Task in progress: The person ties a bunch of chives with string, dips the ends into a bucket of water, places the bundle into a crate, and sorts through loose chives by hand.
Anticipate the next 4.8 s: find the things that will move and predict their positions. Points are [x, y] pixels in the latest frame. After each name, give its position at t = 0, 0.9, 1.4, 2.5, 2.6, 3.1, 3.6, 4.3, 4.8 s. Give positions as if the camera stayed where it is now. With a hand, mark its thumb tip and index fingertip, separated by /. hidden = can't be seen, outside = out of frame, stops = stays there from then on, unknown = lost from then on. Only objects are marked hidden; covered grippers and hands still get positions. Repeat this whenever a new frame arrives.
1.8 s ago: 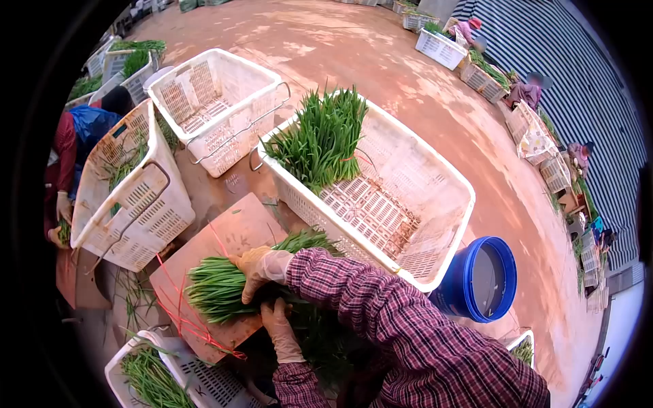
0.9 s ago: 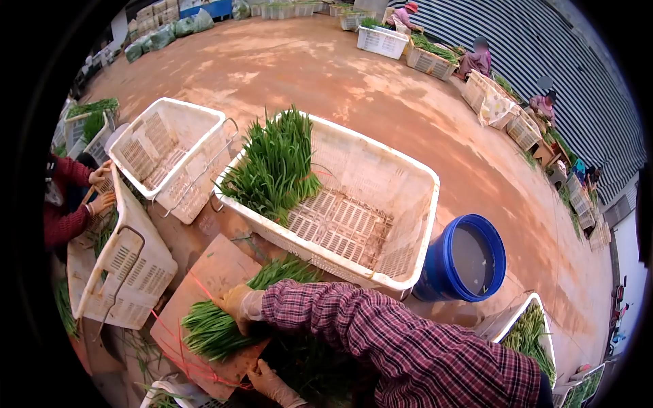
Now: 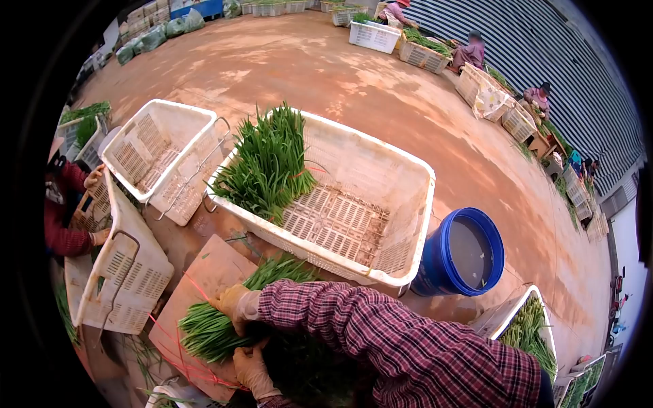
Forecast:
bunch of green chives: [240, 309] [231, 318] [230, 319] [230, 319] [230, 319] [234, 316] [237, 313] stops
red tying string: hidden [225, 360] [229, 343] [227, 360] [228, 361] [211, 321] stops
left hand: [258, 347]/[251, 354] [226, 351]/[223, 351] [229, 350]/[221, 349] [224, 368]/[220, 367] [227, 367]/[225, 365] [217, 332]/[215, 330] [217, 335]/[216, 333] [216, 329]/[201, 322] [216, 328]/[204, 321]
right hand: [246, 333]/[212, 298] [222, 332]/[207, 297] [199, 281]/[209, 275] [197, 298]/[200, 296] [197, 299]/[200, 295] [206, 308]/[205, 306] [208, 315]/[206, 314] stops

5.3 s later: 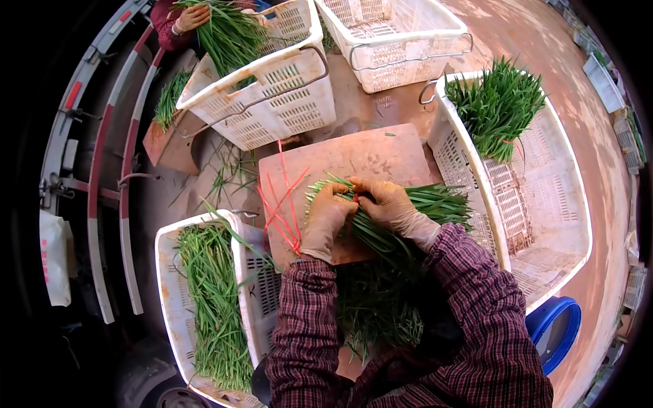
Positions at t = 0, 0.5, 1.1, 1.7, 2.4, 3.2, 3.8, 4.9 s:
bunch of green chives: [388, 214] [389, 215] [389, 176] [382, 192] [397, 205] [406, 197] stops
red tying string: [355, 197] [354, 198] [357, 207] [360, 218] [371, 228] hidden hidden [388, 246]
left hand: [357, 206]/[348, 190] [356, 204]/[349, 191] [333, 203]/[324, 190] [333, 256]/[325, 242] [351, 277]/[339, 267] [368, 235]/[357, 224] [376, 238]/[366, 216] [390, 248]/[369, 217]
right hand: [362, 198]/[354, 186] [361, 202]/[356, 196] [351, 177]/[352, 174] [375, 235]/[376, 229] [385, 249]/[385, 244] [374, 265]/[377, 256] [377, 263]/[378, 254] [453, 177]/[451, 182]

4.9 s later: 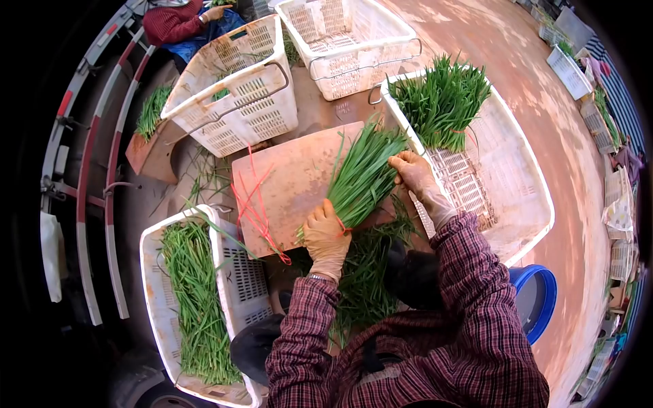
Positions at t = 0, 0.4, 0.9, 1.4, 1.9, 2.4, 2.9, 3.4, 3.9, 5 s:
bunch of green chives: [357, 184] [354, 185] [359, 182] [361, 183] [361, 183] [363, 182] [364, 177] [353, 190] [344, 187] [322, 199]
red tying string: [343, 223] [344, 226] [343, 225] [343, 226] [343, 225] [341, 224] [339, 219] [325, 233] [322, 245] [321, 244]
left hand: [345, 226]/[324, 199] [346, 227]/[324, 199] [348, 227]/[325, 200] [347, 226]/[324, 198] [345, 226]/[323, 199] [348, 228]/[323, 199] [346, 224]/[324, 199] [344, 235]/[344, 231] [343, 245]/[342, 236] [340, 240]/[336, 224]
right hand: [392, 157]/[392, 162] [365, 169]/[367, 171] [371, 204]/[385, 209] [386, 217]/[392, 225] [393, 198]/[400, 204] [402, 196]/[405, 185] [389, 207]/[398, 214] [371, 216]/[385, 218] [335, 209]/[349, 207] [315, 216]/[321, 206]

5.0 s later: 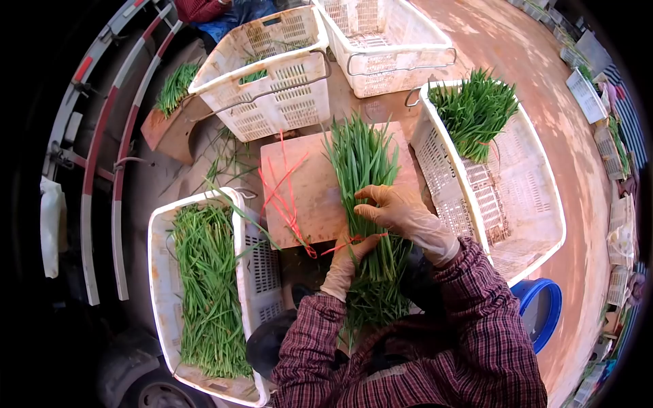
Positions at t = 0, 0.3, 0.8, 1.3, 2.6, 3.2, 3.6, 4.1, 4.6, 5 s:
bunch of green chives: [365, 194] [367, 191] [375, 196] [380, 198] [345, 188] [344, 186] [347, 186] stops
red tying string: [357, 239] [353, 242] [363, 250] [363, 252] [341, 231] stops
left hand: [378, 236]/[372, 220] [381, 237]/[370, 216] [383, 249]/[373, 227] [385, 251]/[375, 227] [352, 239]/[317, 209] stops
right hand: [361, 210]/[364, 200] [356, 217]/[358, 208] [371, 180]/[373, 170] [371, 188]/[373, 187] [370, 182]/[373, 173] [359, 178]/[366, 176] [362, 173]/[366, 178] [401, 148]/[402, 156] [374, 171]/[373, 170] [365, 171]/[370, 169]

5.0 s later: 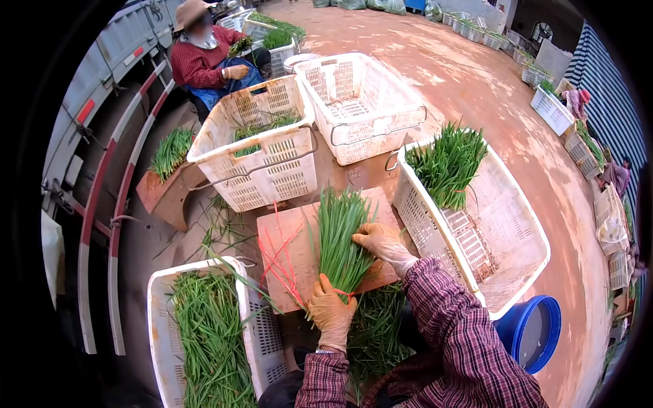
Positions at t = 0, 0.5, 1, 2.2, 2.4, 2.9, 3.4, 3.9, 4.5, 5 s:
bunch of green chives: [343, 248] [341, 249] [336, 260] [311, 240] [315, 234] [330, 248] [326, 251] [325, 246] [321, 240] [322, 240]
red tying string: [343, 293] [340, 292] [345, 291] hidden hidden [341, 270] [344, 271] [335, 267] stops
left hand: [352, 298]/[319, 274] [351, 296]/[317, 275] [345, 303]/[344, 291] [333, 279]/[333, 262] [341, 284]/[334, 263] [331, 277]/[341, 271] [333, 275]/[340, 270] [337, 276]/[336, 263] [339, 266]/[323, 261] [342, 266]/[322, 263]
right hand: [357, 236]/[360, 234] [368, 234]/[373, 234] [348, 275]/[345, 285] [353, 281]/[348, 256] [348, 282]/[341, 251] [346, 254]/[349, 265] [345, 283]/[349, 261] [353, 270]/[346, 260] [354, 276]/[350, 256] [359, 286]/[362, 279]

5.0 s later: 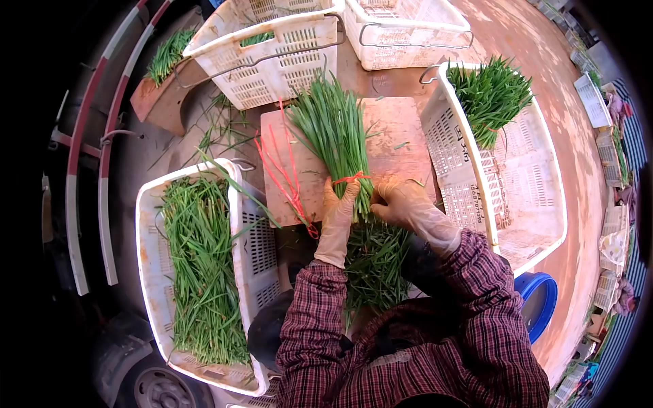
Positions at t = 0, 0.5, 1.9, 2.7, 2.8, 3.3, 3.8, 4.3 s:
bunch of green chives: [338, 146] [339, 144] [340, 143] [363, 148] [367, 148] [380, 154] [364, 172] [545, 123]
red tying string: [353, 177] [355, 176] [355, 178] [346, 187] [347, 186] [352, 201] [357, 218] hidden
left hand: [359, 181]/[334, 173] [355, 179]/[341, 172] [375, 190]/[327, 176] [361, 214]/[325, 177] [365, 209]/[325, 172] [357, 201]/[338, 184] [366, 220]/[355, 203] [500, 228]/[493, 187]
right hand: [375, 208]/[379, 201] [367, 210]/[381, 208] [373, 184]/[375, 182] [359, 186]/[352, 189] [357, 187]/[351, 192] [348, 202]/[345, 191] [388, 210]/[390, 188] [538, 248]/[530, 148]

